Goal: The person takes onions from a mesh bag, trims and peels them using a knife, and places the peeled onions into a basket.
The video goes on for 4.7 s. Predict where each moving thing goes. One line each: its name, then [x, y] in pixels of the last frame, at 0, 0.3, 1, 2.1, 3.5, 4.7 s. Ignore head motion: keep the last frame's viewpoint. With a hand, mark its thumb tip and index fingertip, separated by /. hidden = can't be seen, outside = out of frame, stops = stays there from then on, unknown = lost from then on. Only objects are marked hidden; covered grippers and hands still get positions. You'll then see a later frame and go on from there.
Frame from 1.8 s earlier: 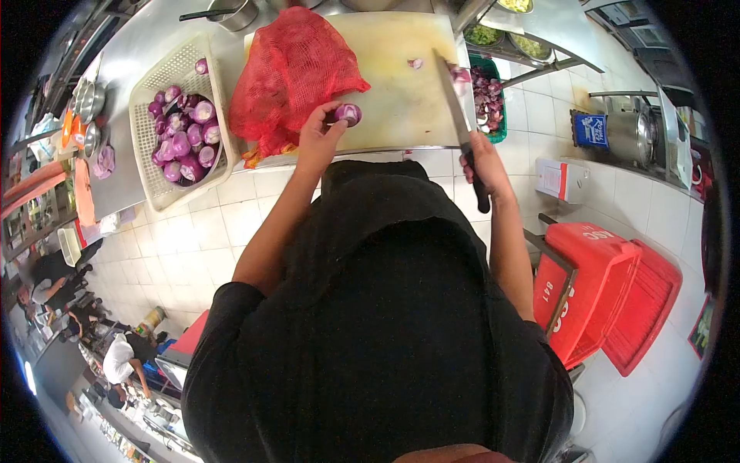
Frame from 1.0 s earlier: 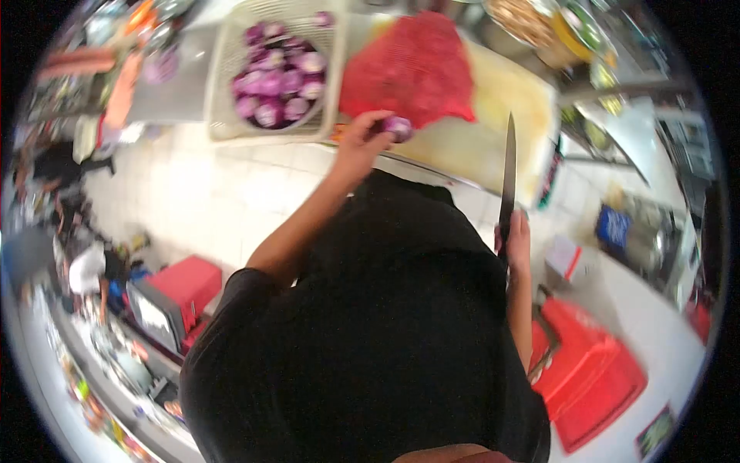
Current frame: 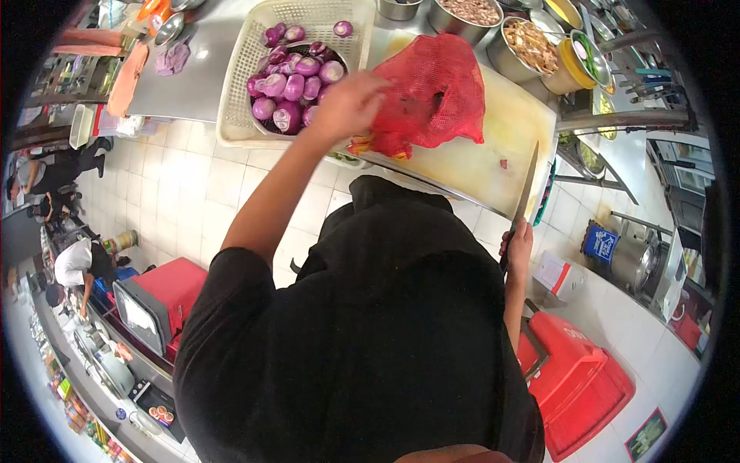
long black-handled knife: [521, 206] [520, 206] [545, 226] [528, 204] [517, 182] [529, 199]
red onion: hidden hidden [415, 84] [498, 168] [505, 172] [501, 162]
left hand: [381, 96]/[384, 86] [423, 102]/[426, 89] [423, 95]/[413, 73] [500, 174]/[497, 158] [509, 177]/[503, 165] [510, 169]/[499, 158]
right hand: [523, 217]/[515, 227] [522, 217]/[513, 225] [552, 233]/[541, 237] [528, 233]/[532, 226] [514, 209]/[516, 205] [529, 227]/[531, 222]

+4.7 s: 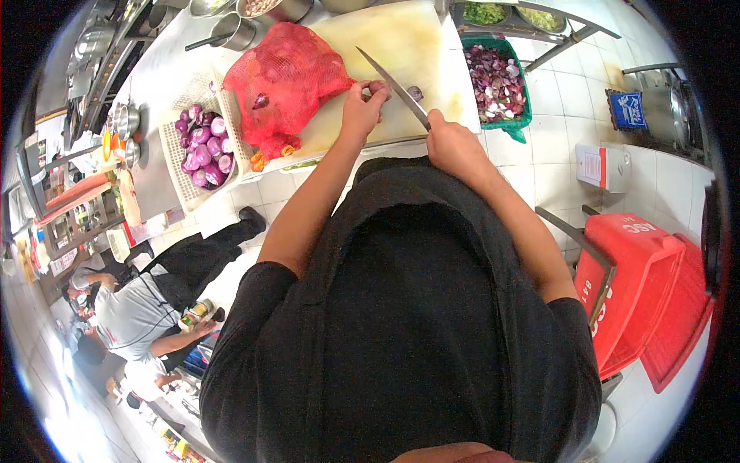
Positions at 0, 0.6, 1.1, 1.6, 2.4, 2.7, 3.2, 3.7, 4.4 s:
long black-handled knife: [413, 106] [403, 98] [399, 95] [401, 95] [402, 77] [396, 78] [385, 77] [406, 76] [410, 74]
left hand: [386, 90]/[377, 88] [386, 92]/[375, 88] [396, 90]/[377, 82] [374, 88]/[367, 81] [377, 86]/[376, 73] [374, 86]/[373, 75] [374, 95]/[371, 84] [365, 92]/[374, 82] [364, 90]/[382, 83]
right hand: [436, 134]/[438, 127] [424, 127]/[423, 115] [418, 117]/[418, 110] [418, 116]/[420, 109] [416, 73]/[402, 98] [410, 73]/[402, 101] [397, 79]/[402, 108] [421, 74]/[407, 92] [422, 77]/[417, 98]

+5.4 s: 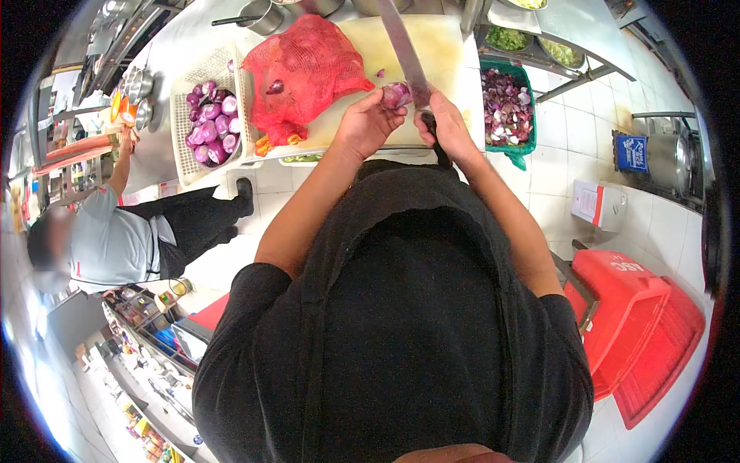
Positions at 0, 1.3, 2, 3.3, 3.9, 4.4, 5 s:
long black-handled knife: [416, 81] [409, 84] [434, 73] [400, 93] [418, 85] [428, 82] [365, 107]
red onion: [394, 96] [402, 104] [401, 109] [390, 113] [390, 116] [388, 118] [381, 115]
left hand: [376, 87]/[397, 91] [389, 95]/[406, 91] [394, 104]/[404, 90] [383, 102]/[396, 94] [385, 111]/[384, 94] [391, 116]/[382, 102] [386, 110]/[387, 98]
right hand: [433, 91]/[415, 79] [420, 94]/[414, 102] [446, 76]/[443, 109] [416, 95]/[422, 128] [428, 85]/[431, 116] [432, 84]/[428, 103] [388, 125]/[392, 99]

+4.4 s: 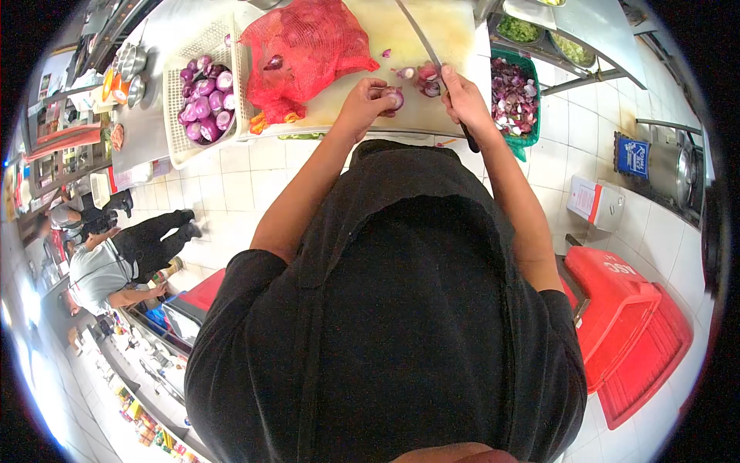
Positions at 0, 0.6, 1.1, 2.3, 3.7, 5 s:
long black-handled knife: [437, 66] [370, 87] [414, 65] [418, 74] [436, 74] [406, 109]
red onion: [392, 100] [386, 96] [394, 90] [399, 95] [375, 94] [324, 114]
left hand: [396, 98]/[387, 83] [391, 91]/[393, 79] [402, 90]/[400, 78] [407, 100]/[402, 83] [384, 100]/[375, 82] [328, 120]/[326, 103]
right hand: [442, 68]/[436, 87] [394, 107]/[398, 80] [422, 77]/[417, 93] [424, 79]/[422, 85] [444, 71]/[440, 82] [416, 113]/[414, 126]

